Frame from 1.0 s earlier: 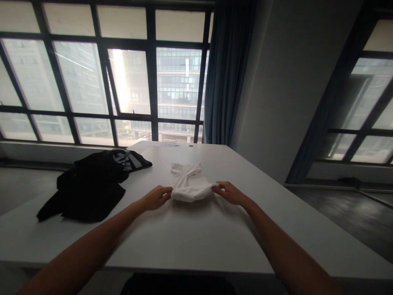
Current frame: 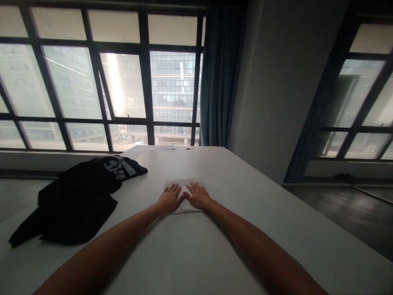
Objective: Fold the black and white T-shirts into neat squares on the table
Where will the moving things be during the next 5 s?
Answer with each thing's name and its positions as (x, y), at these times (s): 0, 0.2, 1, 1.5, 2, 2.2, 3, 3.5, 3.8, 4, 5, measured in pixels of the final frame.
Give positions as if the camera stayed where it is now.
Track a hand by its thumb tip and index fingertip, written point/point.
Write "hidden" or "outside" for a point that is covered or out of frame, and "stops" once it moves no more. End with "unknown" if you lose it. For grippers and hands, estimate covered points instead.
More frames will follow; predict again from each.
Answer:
white T-shirt: (184, 193) (184, 194) (184, 196) (184, 196) (229, 186) (264, 189) (274, 191) stops
black Nike T-shirt: (101, 175) (101, 175) (101, 175) (101, 175) (101, 175) (101, 175) (100, 176) (147, 173) (185, 198) (184, 205) (185, 198)
left hand: (185, 194)/(182, 187) (183, 192)/(177, 184) (175, 184)/(171, 179) (174, 188)/(172, 182) (164, 192)/(162, 188) (166, 194)/(165, 191) (109, 172)/(107, 170) (178, 175)/(178, 175) (176, 202)/(176, 189) (177, 216)/(181, 194) (153, 190)/(147, 191)
right hand: (183, 192)/(187, 185) (184, 190)/(188, 184) (187, 184)/(192, 179) (175, 198)/(177, 187) (216, 187)/(220, 182) (241, 184)/(248, 183) (209, 191)/(210, 188) (213, 191)/(212, 184) (211, 196)/(210, 185) (202, 201)/(205, 189) (224, 193)/(226, 189)

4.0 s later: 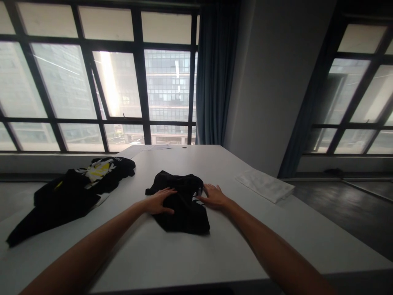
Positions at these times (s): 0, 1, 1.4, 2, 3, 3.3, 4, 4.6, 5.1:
black Nike T-shirt: (179, 202) (181, 195) (184, 200) (178, 211) (172, 218) (175, 205) (181, 193) (180, 188) (179, 188)
left hand: (173, 212)/(177, 191) (150, 189)/(144, 190) (146, 193)/(144, 190) (155, 168)/(150, 168) (153, 197)/(146, 191) (154, 182)/(152, 175) (155, 187)/(151, 181) (128, 196)/(135, 195) (134, 196)/(137, 198)
right hand: (197, 198)/(200, 186) (218, 190)/(221, 186) (219, 191)/(218, 187) (219, 191)/(218, 187) (209, 189)/(212, 184) (209, 187)/(214, 181) (208, 192)/(211, 184) (235, 192)/(231, 186) (242, 198)/(230, 191)

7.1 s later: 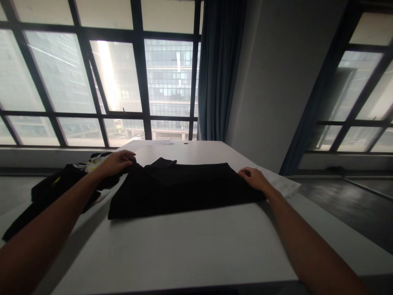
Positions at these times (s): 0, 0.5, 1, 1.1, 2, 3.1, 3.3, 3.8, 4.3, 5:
black Nike T-shirt: (184, 188) (187, 189) (187, 188) (187, 188) (186, 188) (186, 210) (185, 209) (183, 184) (187, 185) (189, 184)
left hand: (134, 164)/(133, 159) (136, 201)/(132, 196) (140, 192)/(137, 190) (138, 188)/(135, 187) (154, 202)/(155, 190) (157, 171)/(155, 169) (157, 173)/(157, 168) (145, 166)/(150, 159) (138, 180)/(142, 177) (143, 194)/(147, 190)
right hand: (238, 174)/(238, 174) (246, 191)/(245, 185) (248, 188)/(246, 184) (250, 187)/(246, 184) (224, 193)/(224, 185) (226, 179)/(221, 173) (227, 179)/(221, 173) (234, 179)/(229, 176) (239, 179)/(232, 176) (244, 186)/(235, 183)

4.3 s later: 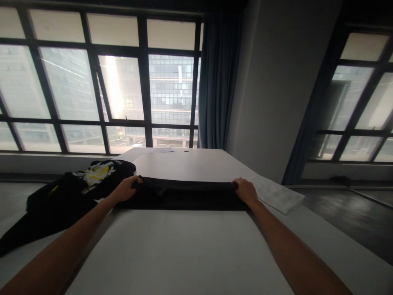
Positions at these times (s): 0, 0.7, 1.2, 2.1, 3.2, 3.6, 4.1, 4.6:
black Nike T-shirt: (186, 194) (188, 193) (189, 196) (180, 227) (180, 207) (180, 195) stops
left hand: (136, 189)/(141, 185) (140, 203)/(145, 199) (152, 201)/(159, 196) (169, 196)/(170, 186) (176, 193)/(173, 187) (178, 196)/(174, 190) (167, 204)/(164, 194) (168, 212)/(170, 199)
right hand: (239, 188)/(232, 185) (244, 196)/(236, 192) (226, 197)/(231, 198) (203, 207)/(201, 201) (181, 194)/(186, 188) (182, 197)/(186, 190) (190, 202)/(191, 193) (187, 205)/(189, 195)

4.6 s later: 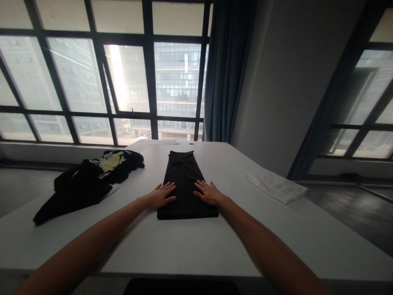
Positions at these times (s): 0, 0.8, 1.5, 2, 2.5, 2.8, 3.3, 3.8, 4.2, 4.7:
left hand: (175, 198)/(177, 186) (158, 205)/(166, 199) (169, 177)/(171, 177) (173, 185)/(173, 173) (170, 192)/(172, 180) (169, 196)/(167, 178) (168, 181)/(165, 176) (167, 175)/(167, 170) (176, 190)/(175, 182) (168, 192)/(170, 182)
right hand: (192, 192)/(194, 184) (217, 198)/(205, 193) (210, 174)/(208, 172) (207, 193)/(204, 183) (206, 192)/(203, 184) (205, 189)/(203, 184) (203, 185)/(202, 178) (204, 176)/(201, 170) (198, 188)/(198, 182) (210, 188)/(204, 181)

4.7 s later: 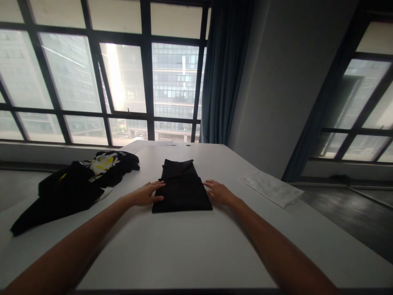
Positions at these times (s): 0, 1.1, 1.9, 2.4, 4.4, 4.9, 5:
black Nike T-shirt: (181, 187) (182, 187) (186, 192) (183, 192) (232, 165) (241, 165) (241, 165)
left hand: (164, 195)/(166, 185) (154, 199)/(161, 196) (162, 176)/(160, 170) (179, 201)/(180, 191) (175, 200)/(174, 193) (174, 199)/(174, 193) (168, 191)/(168, 190)
right hand: (208, 191)/(201, 184) (211, 195)/(202, 192) (203, 176)/(206, 171) (188, 193)/(188, 185) (234, 172)/(238, 169) (227, 171)/(230, 172) (223, 175)/(225, 173)

